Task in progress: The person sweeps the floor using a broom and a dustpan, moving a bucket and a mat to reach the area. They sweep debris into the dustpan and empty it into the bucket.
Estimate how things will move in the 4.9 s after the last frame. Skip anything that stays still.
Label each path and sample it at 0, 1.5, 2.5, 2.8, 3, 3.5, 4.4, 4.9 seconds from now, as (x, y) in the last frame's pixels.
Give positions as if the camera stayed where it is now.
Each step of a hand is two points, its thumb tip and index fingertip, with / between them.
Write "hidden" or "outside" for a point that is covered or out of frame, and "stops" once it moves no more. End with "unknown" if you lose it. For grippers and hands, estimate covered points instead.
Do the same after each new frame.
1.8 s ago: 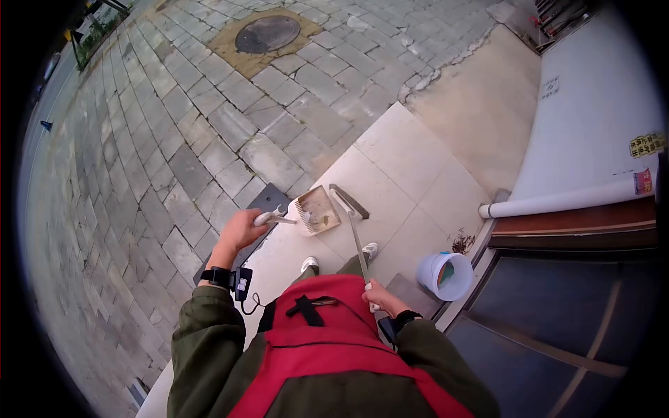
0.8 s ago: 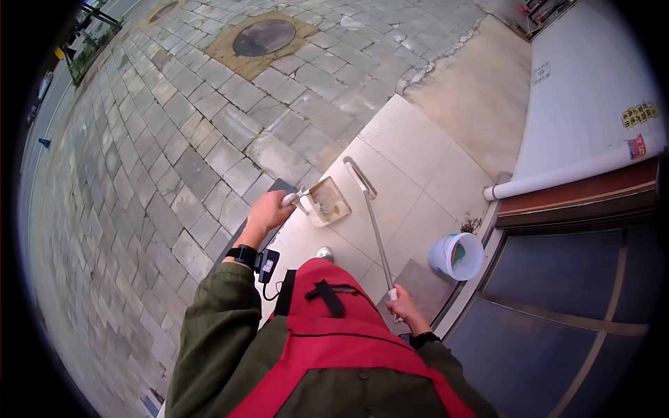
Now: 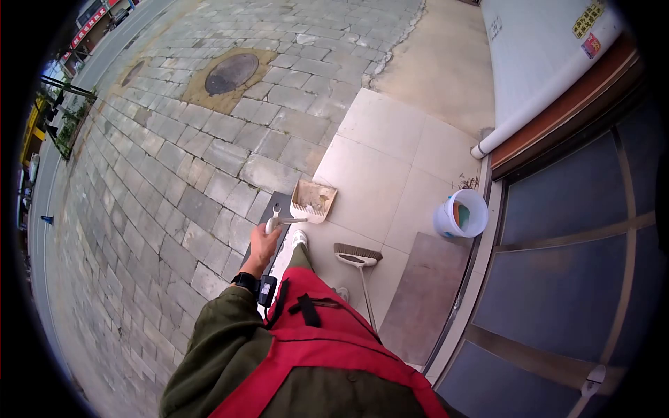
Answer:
white long-handled dustpan: (313, 202) (279, 75) (343, 17) (357, 14) (363, 15) (372, 5) (381, 10) (377, 18)
broom with white head and metal handle: (359, 260) (343, 119) (369, 78) (373, 76) (376, 81) (382, 76) (392, 65) (397, 86)
left hand: (280, 228)/(277, 231) (229, 105)/(227, 109) (316, 23)/(314, 27) (326, 20)/(325, 24) (336, 19)/(335, 23) (349, 9)/(348, 13) (350, 12)/(349, 16) (352, 17)/(350, 21)
right hand: (375, 363)/(383, 353) (350, 186)/(355, 183) (404, 115)/(405, 115) (407, 112)/(408, 113) (410, 120)/(410, 121) (415, 114)/(415, 110) (411, 100)/(410, 101) (416, 134)/(413, 134)

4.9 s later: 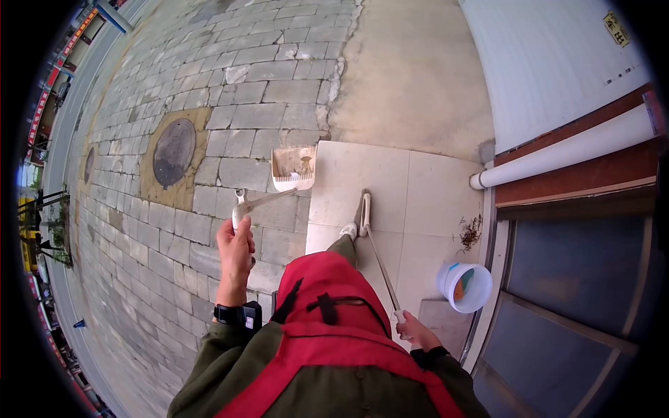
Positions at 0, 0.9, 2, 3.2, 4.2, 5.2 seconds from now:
white long-handled dustpan: (294, 168) (254, 186) (275, 156) (279, 155) (280, 83) (287, 95)
broom with white head and metal handle: (366, 217) (330, 223) (332, 213) (338, 195) (331, 137) (362, 153)
left hand: (247, 217)/(249, 223) (217, 251)/(221, 258) (236, 194)/(240, 203) (238, 192)/(241, 200) (249, 126)/(250, 133) (250, 149)/(254, 156)
right hand: (398, 330)/(396, 316) (417, 294)/(421, 282) (397, 290)/(396, 284) (408, 253)/(412, 242) (378, 211)/(377, 201) (407, 240)/(406, 233)

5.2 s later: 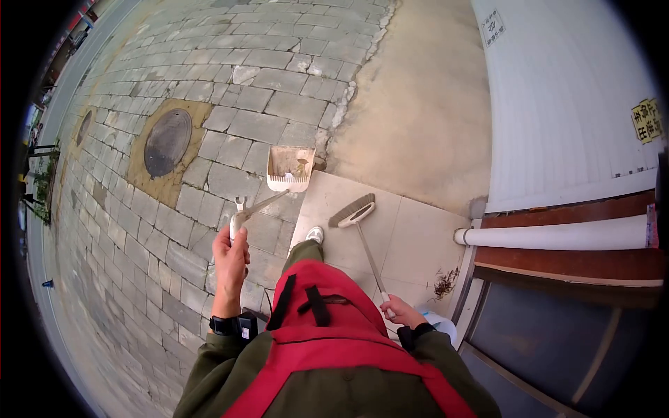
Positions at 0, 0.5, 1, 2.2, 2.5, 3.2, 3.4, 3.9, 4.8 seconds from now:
white long-handled dustpan: (290, 168) (297, 272) (269, 347) (272, 350) (268, 349) (303, 312) (326, 306) (381, 284) (240, 247)
broom with white head and metal handle: (355, 215) (353, 210) (338, 305) (290, 258) (293, 268) (340, 217) (371, 249) (421, 228) (279, 191)
left hand: (243, 228)/(246, 232) (247, 334)/(250, 334) (246, 386)/(248, 387) (260, 399)/(257, 399) (261, 396)/(257, 396) (276, 376)/(270, 375) (279, 367)/(275, 369) (300, 334)/(295, 336) (213, 314)/(207, 315)
right hand: (382, 309)/(382, 301) (388, 315)/(388, 306) (381, 383)/(379, 377) (323, 330)/(322, 318) (333, 355)/(334, 338) (354, 302)/(357, 292) (373, 345)/(375, 330) (410, 305)/(410, 299) (315, 255)/(312, 247)

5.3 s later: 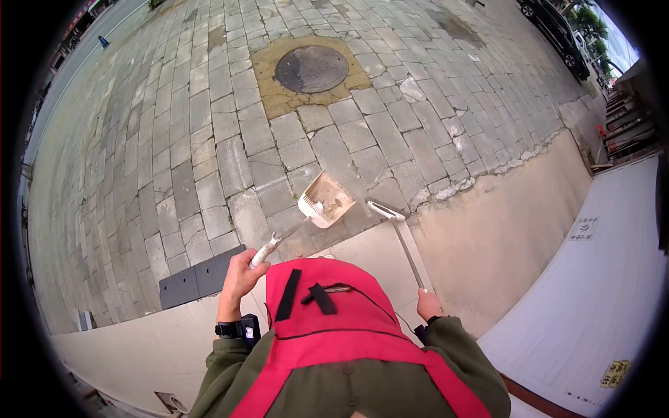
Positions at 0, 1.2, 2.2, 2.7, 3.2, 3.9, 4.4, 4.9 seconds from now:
white long-handled dustpan: (325, 202) (208, 350) outside outside outside outside stops
broom with white head and metal handle: (388, 212) (278, 266) (161, 360) outside outside outside outside outside
left hand: (268, 265)/(259, 265) (248, 390)/(251, 390) outside outside outside outside outside outside
right hand: (422, 300)/(422, 296) (357, 273)/(350, 262) (178, 348)/(175, 344) (166, 402)/(167, 403) outside outside outside outside

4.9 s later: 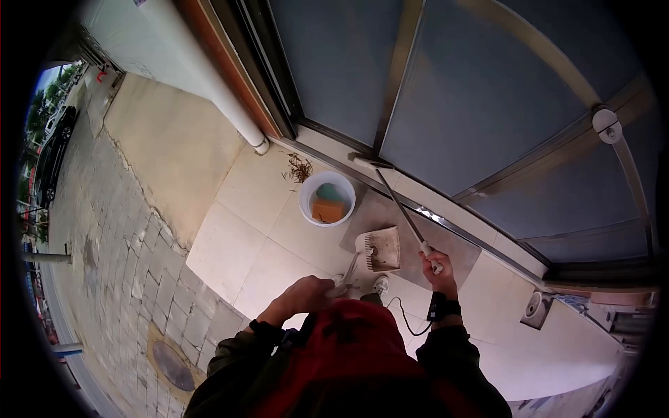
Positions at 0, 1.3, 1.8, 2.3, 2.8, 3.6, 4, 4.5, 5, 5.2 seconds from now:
white long-handled dustpan: (377, 250) (556, 311) (571, 307) (567, 312) (570, 316) (570, 322) (570, 328) (576, 332) (569, 339) (573, 341)
broom with white head and metal handle: (372, 164) (554, 275) (562, 268) (568, 298) (574, 291) (574, 299) (578, 293) (573, 315) (563, 346) (571, 334)
left hand: (338, 301)/(329, 292) (532, 316)/(530, 310) (560, 305)/(556, 304) (555, 329)/(551, 331) (564, 329)/(559, 332) (559, 333)/(555, 336) (556, 348)/(551, 349) (565, 344)/(561, 344) (559, 343)/(558, 340) (566, 343)/(565, 344)
right hand: (424, 258)/(428, 257) (518, 332)/(521, 330) (535, 326)/(537, 325) (551, 363)/(552, 355) (552, 348)/(554, 343) (555, 367)/(554, 364) (555, 342)/(558, 341) (546, 364)/(547, 363) (535, 384)/(534, 384) (541, 377)/(540, 373)

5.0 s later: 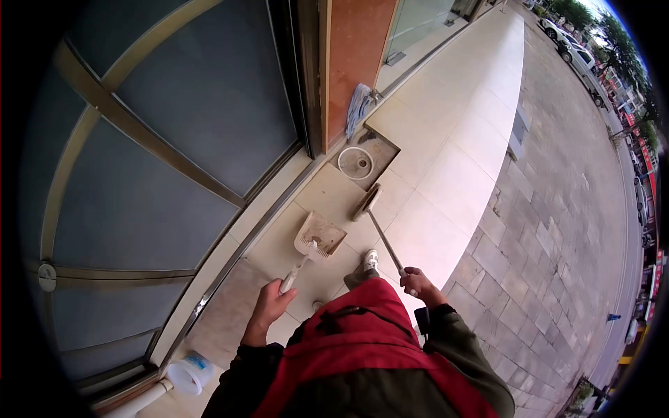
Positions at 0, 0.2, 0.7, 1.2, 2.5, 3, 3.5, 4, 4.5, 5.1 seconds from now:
white long-handled dustpan: (320, 237) (341, 213) (353, 188) (361, 185) (442, 62) (441, 53) (447, 42) (440, 42) (438, 44) (457, 33)
broom with white head and metal handle: (368, 205) (364, 170) (355, 177) (383, 162) (425, 46) (424, 33) (409, 41) (415, 35) (422, 36) (436, 18)
left hand: (293, 291)/(285, 294) (307, 267)/(303, 275) (335, 239)/(334, 246) (346, 232)/(341, 240) (430, 73)/(424, 76) (440, 64)/(435, 68) (453, 51)/(451, 55) (446, 53)/(443, 57) (446, 54)/(441, 58) (462, 39)/(459, 42)
right hand: (402, 285)/(402, 285) (405, 260)/(401, 251) (415, 234)/(410, 235) (436, 229)/(434, 225) (461, 100)/(458, 98) (459, 75)/(455, 75) (445, 73)/(444, 73) (458, 66)/(457, 66) (467, 55)/(463, 55) (471, 42)/(466, 43)

